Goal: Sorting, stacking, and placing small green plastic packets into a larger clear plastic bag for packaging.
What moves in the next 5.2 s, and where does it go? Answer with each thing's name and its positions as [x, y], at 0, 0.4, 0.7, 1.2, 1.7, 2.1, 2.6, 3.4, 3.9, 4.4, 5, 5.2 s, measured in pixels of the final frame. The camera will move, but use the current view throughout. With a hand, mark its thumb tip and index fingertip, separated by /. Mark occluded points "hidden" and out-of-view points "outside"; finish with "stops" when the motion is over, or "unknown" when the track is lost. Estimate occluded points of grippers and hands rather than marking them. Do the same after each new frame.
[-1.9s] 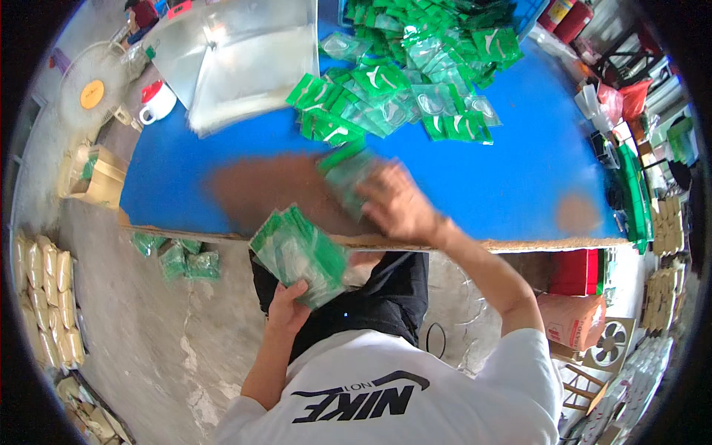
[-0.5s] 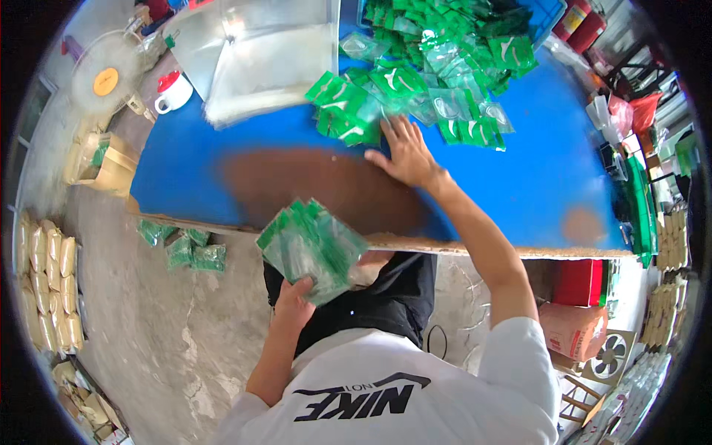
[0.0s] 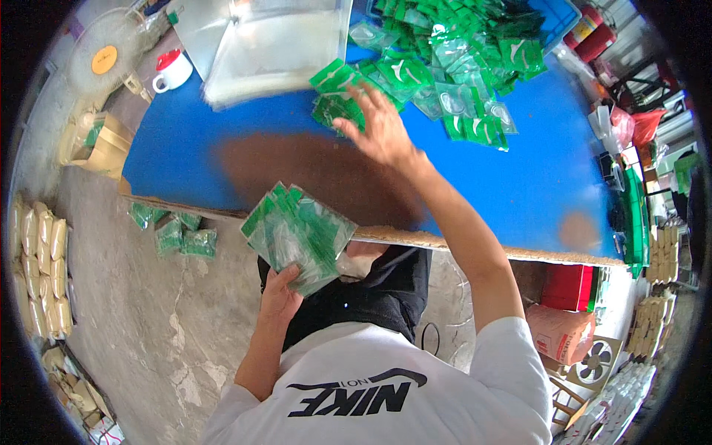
stack of green packets: [297, 236] [288, 240] [293, 240] [293, 244] [285, 223] [299, 243] [329, 254] [342, 237] [347, 236] [340, 237] [351, 239] [347, 238]
small pile of green packets: [343, 98] [358, 125] [367, 130] stops
green and clear packet: hidden hidden hidden hidden hidden hidden hidden [446, 146] [446, 146] [393, 218] hidden hidden
bunch of green and clear packets: [473, 122] [473, 122] [473, 122] [473, 122] [473, 122] [482, 128] [506, 195] stops
left hand: [295, 268]/[295, 243] [280, 274]/[289, 247] [285, 275]/[295, 247] [289, 278]/[297, 248] [285, 261]/[295, 232] [291, 284]/[294, 249] [320, 287]/[328, 259] [336, 264]/[346, 243] [343, 265]/[348, 241] [342, 267]/[347, 240] [340, 271]/[347, 247] [337, 276]/[345, 249]
right hand: [338, 138]/[344, 107] [348, 172]/[362, 123] [385, 89]/[414, 64] [392, 82]/[403, 76] [346, 160]/[348, 168] [417, 100]/[429, 81] [439, 185]/[455, 153] [404, 234]/[404, 206] [419, 209]/[419, 191] [430, 207]/[441, 182] [441, 202]/[464, 172] [426, 179]/[450, 151]

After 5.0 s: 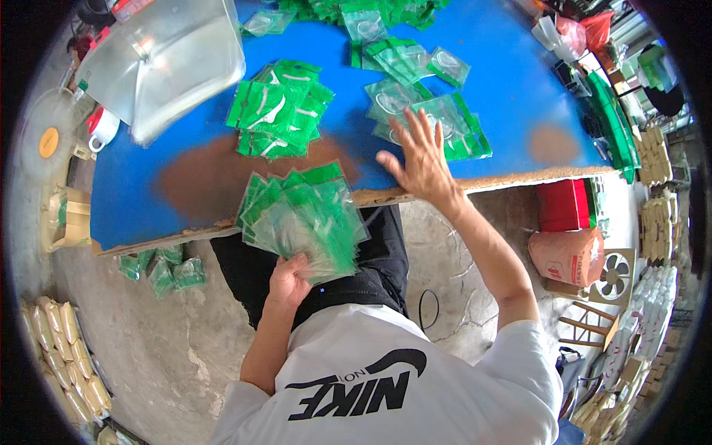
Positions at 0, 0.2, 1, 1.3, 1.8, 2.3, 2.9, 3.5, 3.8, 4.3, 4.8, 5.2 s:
stack of green packets: [301, 222] [296, 223] [299, 218] [300, 219] [236, 238] [218, 241] [222, 229] [233, 221] [228, 216] [234, 196] [262, 142] [266, 152]
small pile of green packets: [279, 109] [279, 109] [279, 109] [279, 109] [272, 112] [273, 138] [398, 37] [373, 82] [373, 85] [373, 90] stops
green and clear packet: [392, 98] [388, 100] [381, 124] [334, 165] hidden hidden hidden hidden hidden hidden hidden hidden
left hand: [299, 257]/[303, 232] [295, 263]/[299, 235] [304, 254]/[304, 227] [310, 252]/[305, 225] [246, 287]/[243, 247] [227, 283]/[232, 251] [223, 278]/[231, 251] [237, 265]/[238, 235] [231, 263]/[236, 236] [231, 234]/[233, 213] [265, 179]/[245, 131] [278, 179]/[233, 122]
right hand: [377, 154]/[394, 116] [354, 136]/[373, 100] [368, 181]/[375, 146] [349, 183]/[365, 143] [276, 116]/[318, 66] [278, 135]/[301, 90] [399, 37]/[412, 29] [338, 94]/[358, 60] [371, 81]/[390, 56] [363, 109]/[379, 79] [280, 185]/[296, 107] [274, 186]/[291, 116]

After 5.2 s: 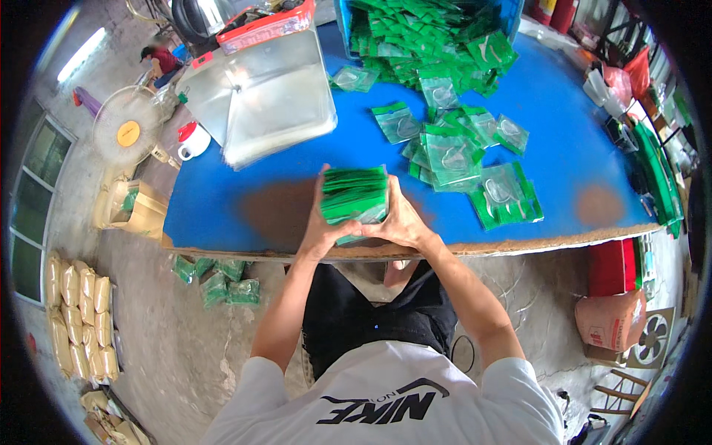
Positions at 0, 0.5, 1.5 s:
stack of green packets: [354, 198] [357, 193] [367, 216]
left hand: [362, 223]/[327, 166] [358, 227]/[327, 177] [326, 193]/[323, 177]
right hand: [357, 228]/[378, 171] [375, 210]/[392, 171] [351, 209]/[357, 183]

